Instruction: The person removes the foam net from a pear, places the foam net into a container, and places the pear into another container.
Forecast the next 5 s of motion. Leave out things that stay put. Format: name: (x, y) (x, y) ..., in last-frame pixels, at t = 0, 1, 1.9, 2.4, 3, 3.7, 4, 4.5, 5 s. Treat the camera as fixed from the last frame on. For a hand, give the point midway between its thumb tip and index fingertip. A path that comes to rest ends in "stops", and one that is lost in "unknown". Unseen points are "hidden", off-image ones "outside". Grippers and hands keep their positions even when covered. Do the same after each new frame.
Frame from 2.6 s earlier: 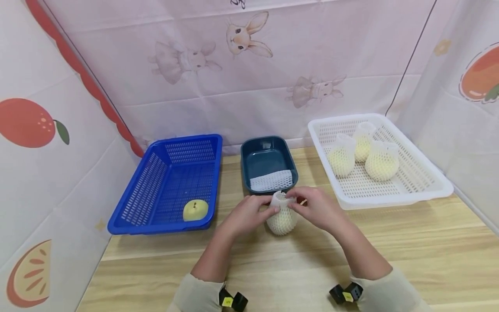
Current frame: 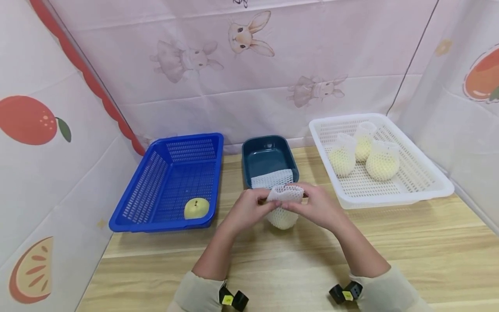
white foam net: (284, 201) (282, 193) (267, 170) (264, 162) (264, 157) (263, 158) (263, 159) stops
left hand: (278, 203) (280, 192) (266, 160) (250, 157) (249, 158) (265, 174) (266, 176) (263, 176) (266, 171)
right hand: (279, 198) (274, 197) (272, 179) (275, 157) (276, 154) (270, 154) (269, 151) (265, 171) (265, 172)

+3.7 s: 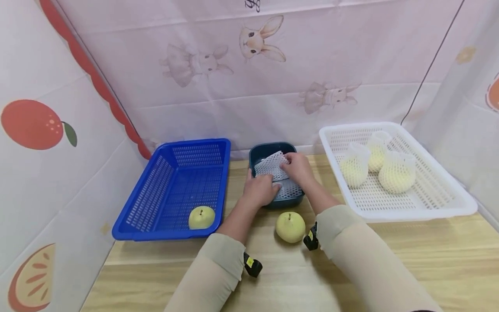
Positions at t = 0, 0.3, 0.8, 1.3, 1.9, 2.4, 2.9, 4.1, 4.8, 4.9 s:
yellow pear: (290, 227) (290, 227) (290, 227) (290, 227) (291, 227) (291, 227) (289, 227) (274, 211) stops
left hand: (273, 182) (274, 183) (270, 184) (274, 179) (286, 212) (291, 216) (288, 216) (269, 193) stops
right hand: (278, 160) (277, 158) (272, 179) (273, 180) (275, 174) (279, 175) (281, 186) (266, 206) stops

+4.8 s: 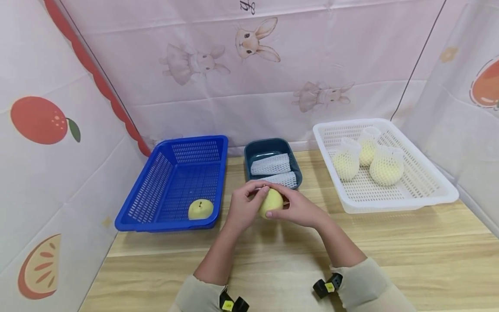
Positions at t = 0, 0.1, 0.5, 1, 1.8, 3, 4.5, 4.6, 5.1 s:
yellow pear: (271, 203) (270, 203) (271, 202) (269, 193) (267, 190) (172, 199) (175, 212) stops
left hand: (265, 185) (265, 185) (265, 185) (269, 182) (267, 181) (173, 187) (179, 202) (179, 196) (241, 196)
right hand: (262, 197) (262, 198) (262, 197) (264, 191) (263, 189) (275, 192) (275, 193) stops

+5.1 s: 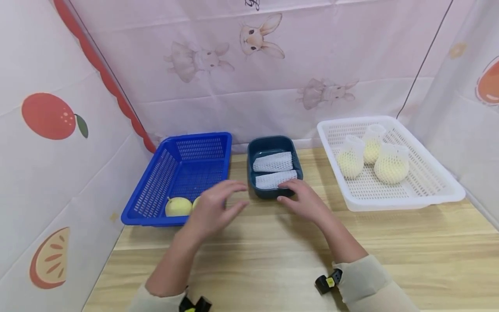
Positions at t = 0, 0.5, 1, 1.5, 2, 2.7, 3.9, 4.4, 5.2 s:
yellow pear: (391, 168) (391, 168) (391, 168) (391, 168) (389, 169) (388, 169) (337, 178) (296, 204) (285, 218)
white foam net: (392, 163) (392, 163) (392, 163) (392, 163) (390, 163) (388, 165) (338, 172) (296, 198) (284, 212)
left hand: (244, 193) (270, 184) (270, 190) (270, 190) (269, 190) (269, 190) (268, 184) (273, 190) (273, 202)
right hand: (275, 192) (281, 188) (307, 166) (363, 141) (393, 146) (390, 154) (339, 162) (294, 186) (280, 202)

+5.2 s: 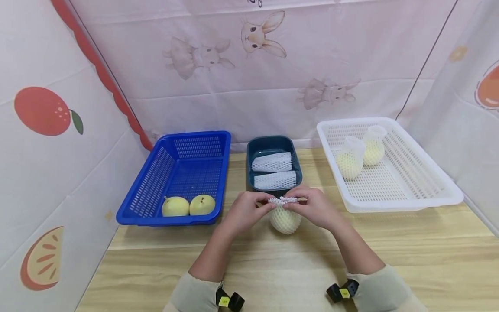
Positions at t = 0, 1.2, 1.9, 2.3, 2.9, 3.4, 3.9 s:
left hand: (273, 203) (277, 205) (279, 203) (277, 202) (275, 200) (277, 199) (286, 200)

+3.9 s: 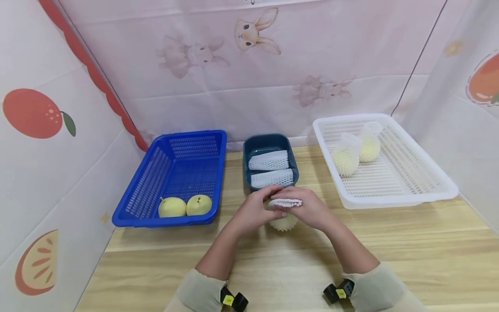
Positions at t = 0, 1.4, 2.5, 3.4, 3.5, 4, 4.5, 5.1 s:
white foam net: (285, 209) (282, 205) (282, 203) (285, 202) (285, 201) (282, 199) (271, 187) (255, 180)
left hand: (283, 199) (281, 194) (286, 192) (289, 199) (288, 198) (281, 193) (277, 183) (262, 173)
right hand: (272, 203) (268, 205) (271, 202) (269, 201) (270, 200) (271, 197) (275, 186) (265, 182)

